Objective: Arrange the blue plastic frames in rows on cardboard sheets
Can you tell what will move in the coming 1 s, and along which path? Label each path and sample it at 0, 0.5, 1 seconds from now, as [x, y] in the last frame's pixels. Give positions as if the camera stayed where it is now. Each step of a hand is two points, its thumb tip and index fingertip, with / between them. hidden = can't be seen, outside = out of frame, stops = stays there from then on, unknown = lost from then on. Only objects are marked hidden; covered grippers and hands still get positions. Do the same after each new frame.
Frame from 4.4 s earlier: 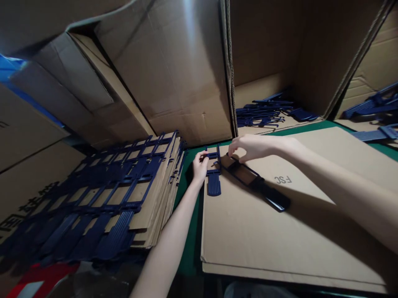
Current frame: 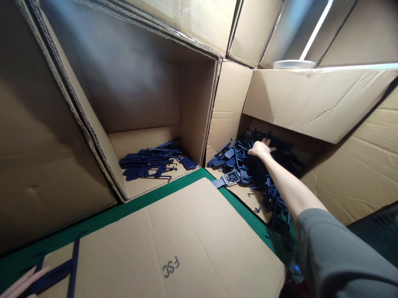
bunch of blue plastic frames: [255, 150] [251, 141] [235, 155]
right hand: [249, 153]/[255, 148] [252, 146]/[256, 140] [247, 163]/[239, 157]

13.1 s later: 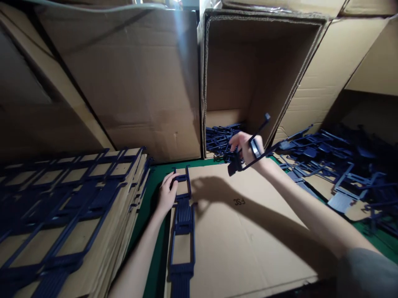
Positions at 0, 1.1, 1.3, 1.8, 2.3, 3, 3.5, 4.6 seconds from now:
short blue plastic frame: [248, 153] [232, 190] [228, 194] [221, 199] [210, 204] [208, 198] [207, 196] [204, 196]
left hand: [176, 181]/[179, 175] [196, 198]/[196, 184] [195, 196]/[196, 185] [202, 204]/[198, 181] [199, 202]/[198, 184] [177, 188]/[178, 190] [181, 194]/[179, 190] [200, 203]/[200, 185]
right hand: [242, 135]/[231, 145] [225, 179]/[225, 177] [221, 182]/[222, 180] [219, 190]/[220, 193] [215, 210]/[206, 193] [211, 222]/[208, 205] [211, 215]/[202, 200] [210, 229]/[199, 202]

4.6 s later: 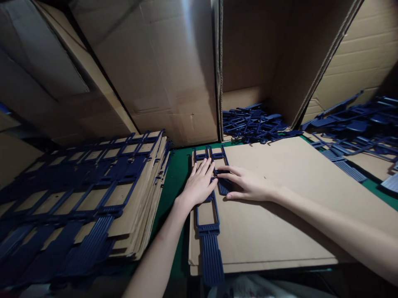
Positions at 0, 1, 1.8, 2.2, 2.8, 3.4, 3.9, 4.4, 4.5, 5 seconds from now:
long blue plastic frame: hidden [271, 123] [260, 111] [258, 143] [255, 193] [263, 212] [263, 212] [249, 220] [243, 222] [237, 222]
left hand: [217, 179]/[216, 163] [214, 178]/[214, 163] [220, 181]/[215, 165] [221, 183]/[217, 165] [223, 181]/[217, 162] [210, 174]/[215, 166] [208, 170]/[214, 168] [207, 171]/[214, 174] [208, 172]/[215, 174] [209, 173]/[216, 177]
right hand: [228, 200]/[216, 177] [277, 126]/[270, 121] [262, 110]/[264, 107] [258, 120]/[258, 125] [247, 170]/[247, 174] [238, 187]/[238, 187] [244, 193]/[237, 188] [235, 198]/[228, 193] [230, 200]/[224, 195] [227, 200]/[224, 195]

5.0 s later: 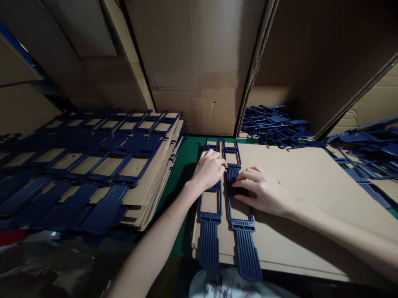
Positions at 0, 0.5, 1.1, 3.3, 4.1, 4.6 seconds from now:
long blue plastic frame: [241, 217] [240, 217] hidden [230, 216] stops
short blue plastic frame: hidden hidden hidden [312, 114] [254, 162] [247, 164]
left hand: [221, 165]/[227, 170] [223, 163]/[229, 164] [222, 167]/[221, 154] [232, 176]/[233, 163] stops
right hand: [236, 194]/[233, 188] [233, 199]/[227, 174] unknown

